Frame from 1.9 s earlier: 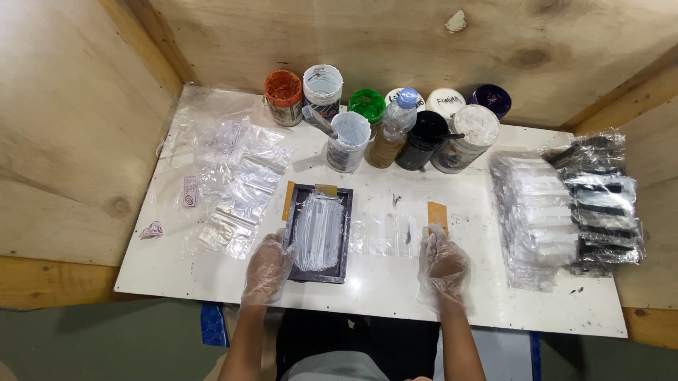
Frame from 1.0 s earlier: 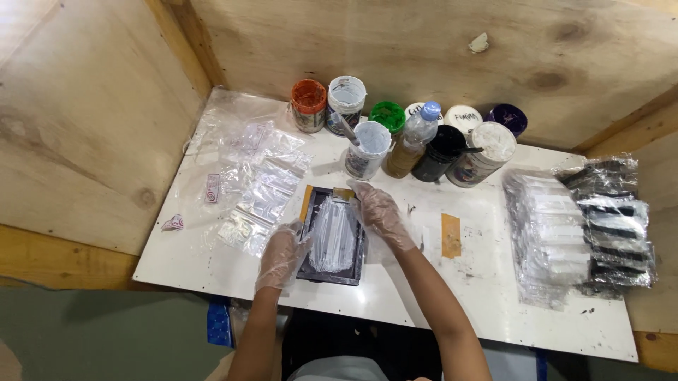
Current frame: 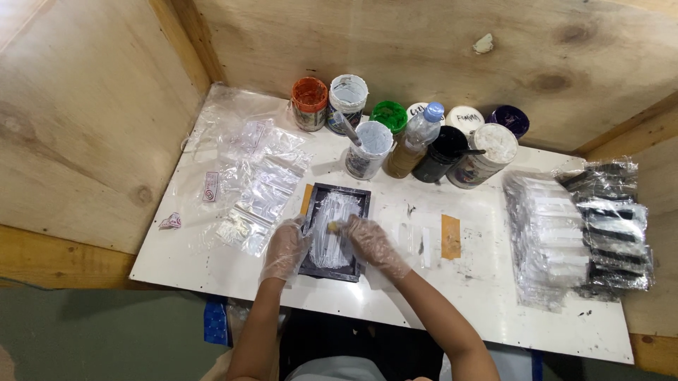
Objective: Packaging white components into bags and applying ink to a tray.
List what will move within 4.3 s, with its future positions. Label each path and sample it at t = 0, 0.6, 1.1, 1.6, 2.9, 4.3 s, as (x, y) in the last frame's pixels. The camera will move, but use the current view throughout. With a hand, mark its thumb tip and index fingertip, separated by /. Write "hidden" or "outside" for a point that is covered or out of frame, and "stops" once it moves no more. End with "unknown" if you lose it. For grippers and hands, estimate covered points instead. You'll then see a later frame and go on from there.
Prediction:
black screen-printing frame with white ink: (335, 233) (336, 235) (334, 233) (336, 228) (285, 223) (296, 231)
small yellow squeegee: (337, 228) (344, 228) (340, 191) (345, 186) stops
clear plastic bag strip with white printed bars: (396, 240) (396, 240) (396, 240) (396, 240) (398, 236) (442, 229)
left hand: (314, 237)/(306, 225) (317, 238)/(309, 223) (315, 233)/(306, 219) (315, 228)/(305, 215) (266, 234)/(253, 222) (278, 236)/(265, 230)
right hand: (329, 225)/(340, 237) (343, 232)/(345, 232) (345, 195)/(350, 188) (424, 203)/(425, 208) (432, 232)/(436, 220) (471, 229)/(468, 219)

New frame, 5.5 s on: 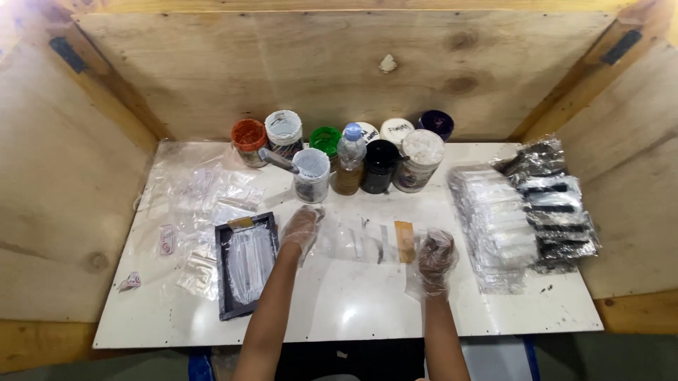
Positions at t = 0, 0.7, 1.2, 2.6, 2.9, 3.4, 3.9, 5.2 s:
clear plastic bag strip with white printed bars: (366, 241) (386, 237) (460, 220) (498, 217) (494, 224) stops
left hand: (320, 220)/(320, 216) (346, 208)/(339, 206) (449, 170)/(442, 169) (485, 157)/(483, 155) (493, 164)/(514, 151) (433, 212)/(408, 167) (363, 219)/(352, 186) (313, 244)/(309, 196)
right hand: (433, 234)/(431, 232) (455, 236)/(457, 236) (521, 260)/(532, 261) (553, 265)/(581, 270) (538, 246)/(558, 254) (382, 257)/(384, 252) (360, 253)/(350, 261) (354, 266)/(346, 265)

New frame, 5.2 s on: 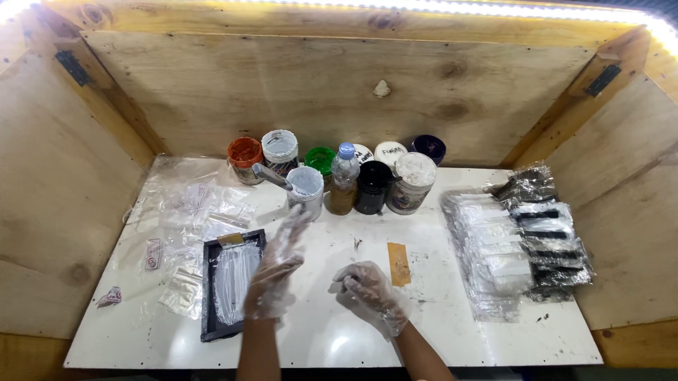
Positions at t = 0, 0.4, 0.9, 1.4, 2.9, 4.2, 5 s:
black screen-printing frame with white ink: (233, 284) (237, 283) (244, 280) (346, 281) (373, 290) (426, 266) (426, 265)
small yellow squeegee: (231, 239) (231, 239) (231, 239) (231, 239) (381, 248) (420, 226) (420, 226)
left hand: (300, 257)/(300, 210) (221, 284)/(198, 281) (222, 287)/(210, 293) (320, 281)/(311, 262) (353, 291)/(344, 272) (406, 268)/(395, 256) (267, 240)/(249, 238)
right hand: (342, 285)/(335, 284) (344, 277)/(339, 279) (370, 254)/(355, 260) (394, 255)/(393, 254) (387, 256)/(395, 246) (488, 264)/(489, 270) (442, 248)/(445, 233)

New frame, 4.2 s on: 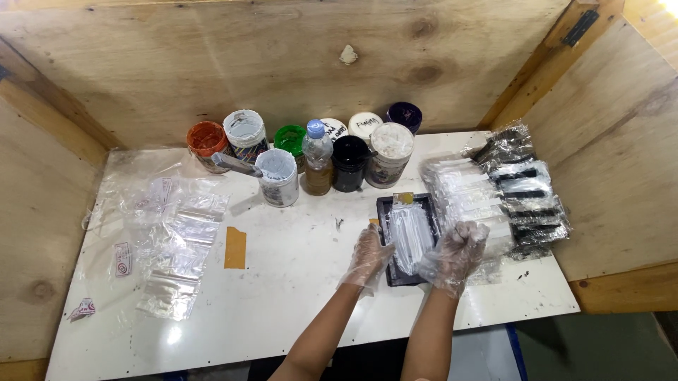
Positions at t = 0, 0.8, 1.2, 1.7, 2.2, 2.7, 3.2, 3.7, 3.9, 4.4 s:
blank clear plastic bag strip: hidden (185, 259) (182, 260) (281, 246) (325, 239) (317, 241) (297, 237) (307, 257) (305, 258) (301, 257)
left hand: (392, 242)/(380, 231) (246, 229)/(227, 229) (213, 232)/(208, 236) (268, 225)/(278, 227) (298, 219)/(299, 208) (303, 224)/(284, 211) (253, 240)/(237, 223) (271, 265)/(233, 241) (270, 268)/(225, 240) (274, 268)/(232, 240)
right hand: (472, 230)/(473, 236) (426, 219)/(429, 204) (402, 218)/(404, 201) (376, 227)/(378, 201) (333, 249)/(351, 207) (326, 257)/(334, 218) (344, 238)/(351, 213) (355, 226)/(368, 203) (346, 234)/(354, 209) (347, 234)/(355, 209)

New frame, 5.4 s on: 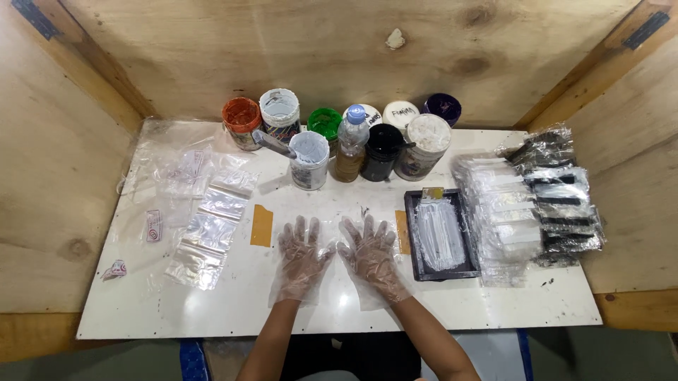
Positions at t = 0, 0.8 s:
left hand: (334, 246)/(317, 219) (367, 258)/(349, 217)
right hand: (338, 249)/(345, 219) (449, 206)/(482, 202)

